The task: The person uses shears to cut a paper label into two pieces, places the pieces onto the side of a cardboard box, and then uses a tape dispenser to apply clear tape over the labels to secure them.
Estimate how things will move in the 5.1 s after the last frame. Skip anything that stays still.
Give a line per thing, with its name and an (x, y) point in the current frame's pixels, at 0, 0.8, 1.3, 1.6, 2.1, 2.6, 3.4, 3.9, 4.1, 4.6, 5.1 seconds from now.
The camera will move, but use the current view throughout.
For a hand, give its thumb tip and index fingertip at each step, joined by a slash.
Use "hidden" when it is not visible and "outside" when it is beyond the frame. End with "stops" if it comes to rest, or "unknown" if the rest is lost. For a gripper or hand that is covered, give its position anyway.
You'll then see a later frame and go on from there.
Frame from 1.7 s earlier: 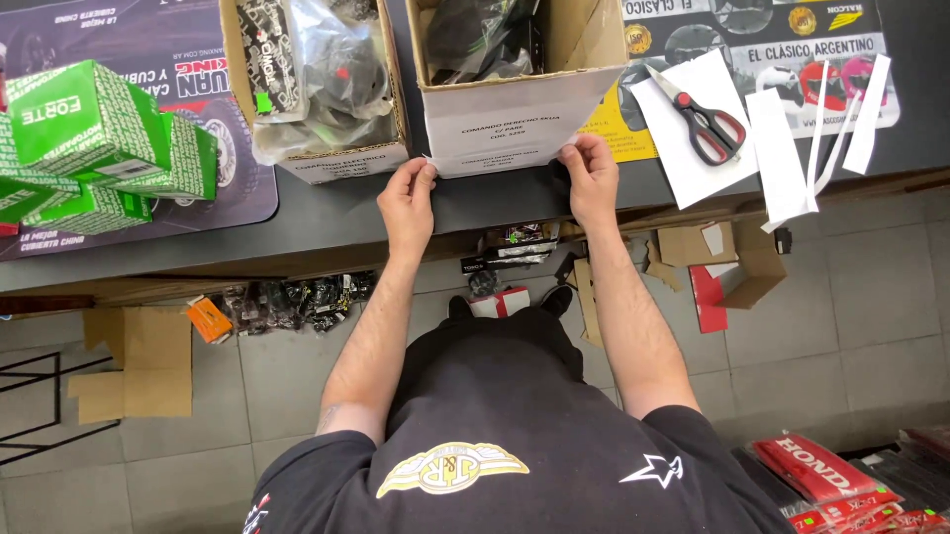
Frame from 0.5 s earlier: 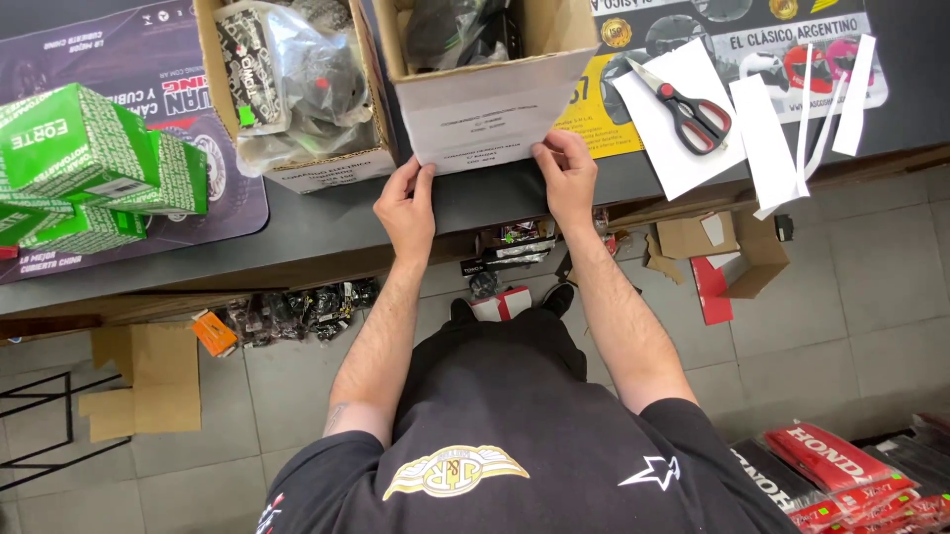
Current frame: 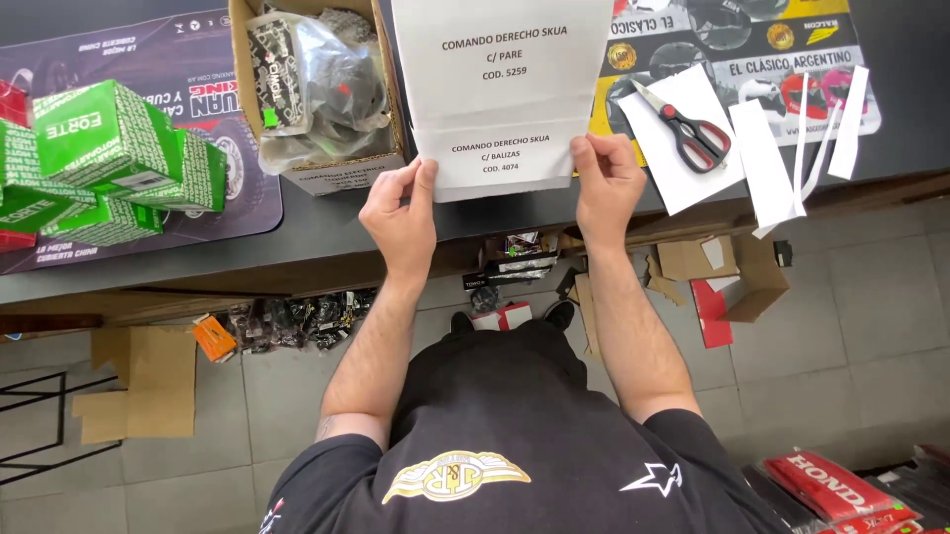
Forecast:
white printed paper label: (499, 160) (505, 163) (490, 176) (489, 183) (514, 219) (583, 225) (679, 153) (698, 143) (700, 147) (705, 151) (714, 153)
red and black scissors: (687, 131) (687, 131) (687, 131) (687, 131) (687, 131) (687, 131) (749, 169) (733, 214) (744, 210) (741, 208) (750, 202)
left hand: (432, 162)/(423, 159) (434, 169)/(426, 162) (432, 183)/(427, 178) (431, 191)/(428, 187) (450, 226)/(452, 228) (653, 216)/(621, 233) (737, 133)/(737, 144) (759, 129)/(745, 130) (762, 137)/(743, 138) (762, 143)/(749, 146) (774, 149)/(763, 152)
right hand: (579, 139)/(581, 145) (577, 132)/(584, 140) (547, 158)/(554, 164) (546, 170)/(551, 173) (574, 212)/(578, 215) (655, 217)/(659, 216) (740, 181)/(736, 167) (729, 259)/(706, 231) (740, 253)/(715, 229) (735, 249)/(716, 234) (741, 234)/(722, 226)

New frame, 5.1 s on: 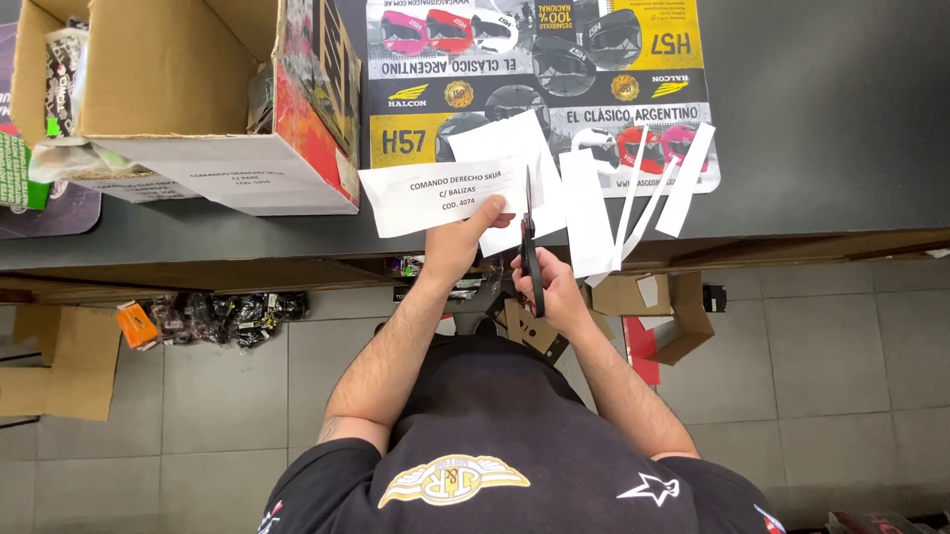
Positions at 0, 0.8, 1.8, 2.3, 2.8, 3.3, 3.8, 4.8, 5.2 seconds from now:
white printed paper label: (451, 194) (456, 187) (504, 241) (483, 210) (404, 162) (415, 175) (415, 176) (437, 179) (441, 178)
red and black scissors: (530, 246) (537, 224) (583, 204) (576, 196) (504, 259) (505, 247) (503, 248) (512, 237) (517, 227)
left hand: (508, 196)/(508, 198) (509, 194)/(505, 194) (474, 244)/(482, 231) (526, 231)/(524, 232) (461, 158)/(458, 154) (477, 173)/(470, 169) (476, 176)/(471, 173) (499, 185)/(494, 186) (500, 187)/(493, 188)
right hand: (512, 278)/(514, 267) (518, 249)/(519, 252) (538, 234)/(543, 217) (529, 215)/(543, 207) (491, 298)/(499, 283) (485, 283)/(494, 275) (485, 287)/(494, 275) (492, 269)/(499, 265) (495, 255)/(500, 256)

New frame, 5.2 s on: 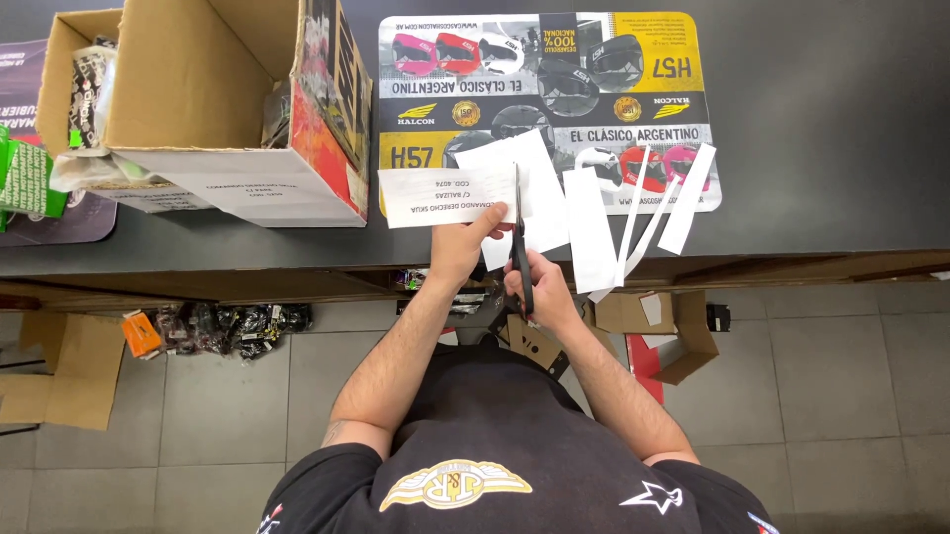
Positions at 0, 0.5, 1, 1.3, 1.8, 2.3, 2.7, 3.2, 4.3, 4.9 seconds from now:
large cardboard box with white side: (243, 107) (243, 107) (243, 107) (243, 107) (243, 107) (256, 92) (296, 104) (320, 104) (339, 145) (290, 123)
white printed paper label: (448, 196) (454, 203) (447, 271) (395, 245) (344, 222) (307, 204) (293, 159) (295, 145) (274, 138) (231, 123)
red and black scissors: (521, 245) (547, 169) (556, 178) stops
left hand: (505, 205)/(498, 206) (497, 232)/(480, 218) (396, 308)/(394, 311) (326, 274)/(320, 274) (251, 220)/(239, 224) (149, 201)/(133, 209) (142, 144)/(125, 158) (115, 109)/(109, 100) (102, 128)/(103, 96) (319, 432)/(305, 436)
right hand: (500, 271)/(505, 272) (546, 203)/(565, 196) (448, 288)/(441, 207) (388, 247)/(395, 243) (352, 230)/(361, 223) (269, 200)/(306, 208) (276, 179)/(306, 126) (280, 155)/(317, 117) (282, 161)/(320, 114) (447, 403)/(443, 401)

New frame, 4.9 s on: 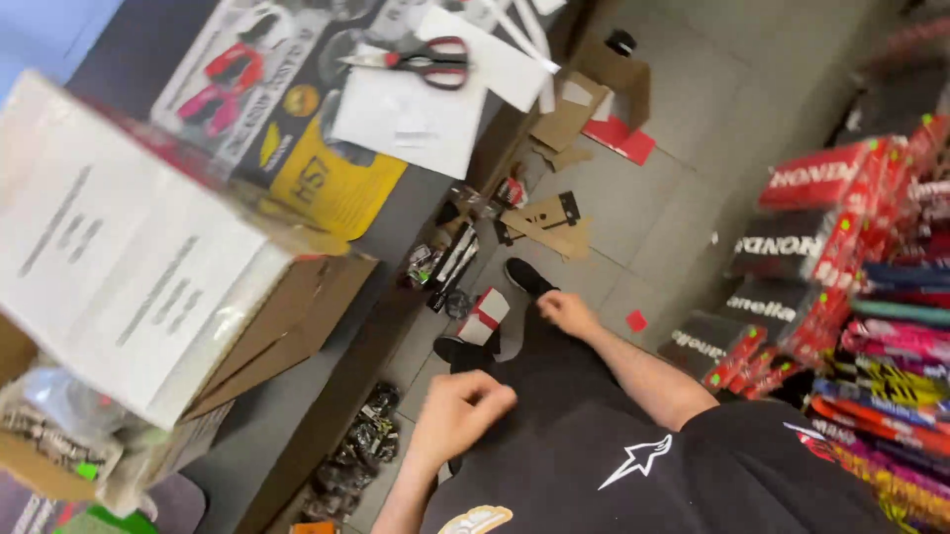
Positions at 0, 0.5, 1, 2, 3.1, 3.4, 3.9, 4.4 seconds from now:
left hand: (508, 396)/(504, 409) (687, 308)/(676, 310) (576, 298)/(583, 317) outside outside outside outside outside
right hand: (542, 302)/(538, 305) (656, 290)/(656, 293) (745, 271)/(744, 281) (939, 3)/(921, 23) outside outside outside outside

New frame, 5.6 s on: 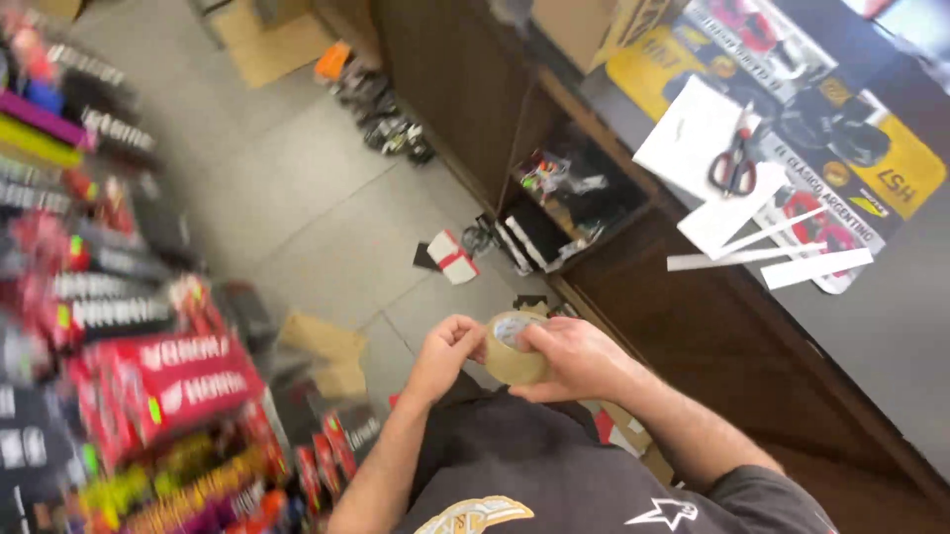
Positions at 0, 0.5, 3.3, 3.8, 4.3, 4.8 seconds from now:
roll of clear tape: (517, 347) (530, 185) (683, 20) outside stops
left hand: (482, 329)/(483, 332) (510, 154)/(509, 154) unknown
right hand: (517, 394)/(529, 349) (515, 221)/(548, 190) (662, 36)/(673, 26) outside outside outside

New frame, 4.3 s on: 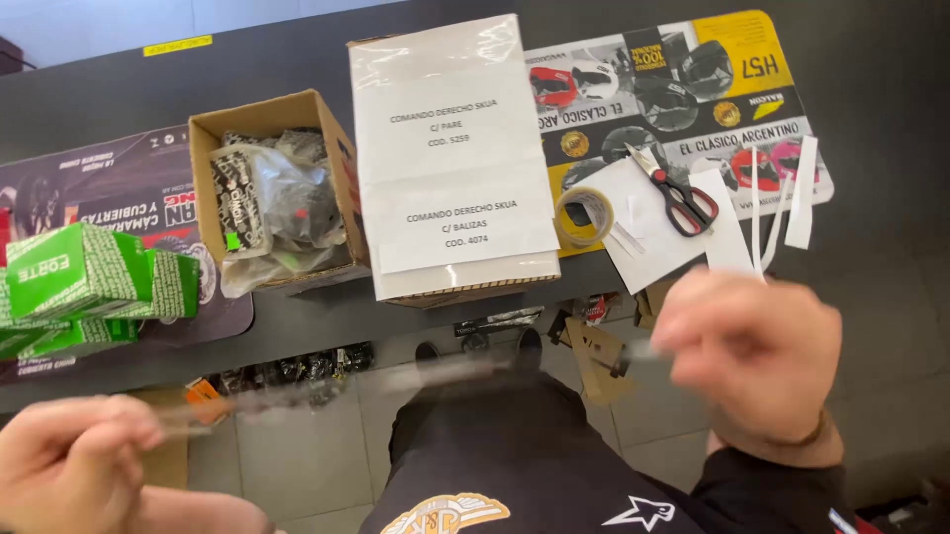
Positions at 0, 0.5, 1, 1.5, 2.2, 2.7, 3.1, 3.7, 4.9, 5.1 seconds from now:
roll of clear tape: (583, 217) (583, 217) (583, 217) (583, 217) (583, 217) (583, 217) (583, 217) (583, 217) (553, 379) (546, 371)
strip of clear tape: (401, 383) (477, 218) (470, 205) (468, 211) (468, 217) (472, 221) (469, 220) (453, 217) stops
left hand: (125, 423)/(136, 428) (291, 219)/(292, 259) (298, 211)/(292, 246) (288, 213)/(289, 241) (298, 223)/(295, 252) (376, 233)/(385, 262) (382, 242)/(408, 266) (376, 323)/(376, 238) (518, 369)/(518, 353) (507, 367)/(505, 342)
right hand: (676, 360)/(668, 346) (673, 175)/(674, 188) (652, 173)/(650, 180) (651, 171)/(652, 181) (643, 180)/(644, 193) (555, 218)/(556, 231) (523, 234)/(522, 224) (529, 323)/(536, 210) (552, 413)/(555, 384) (542, 411)/(548, 383)

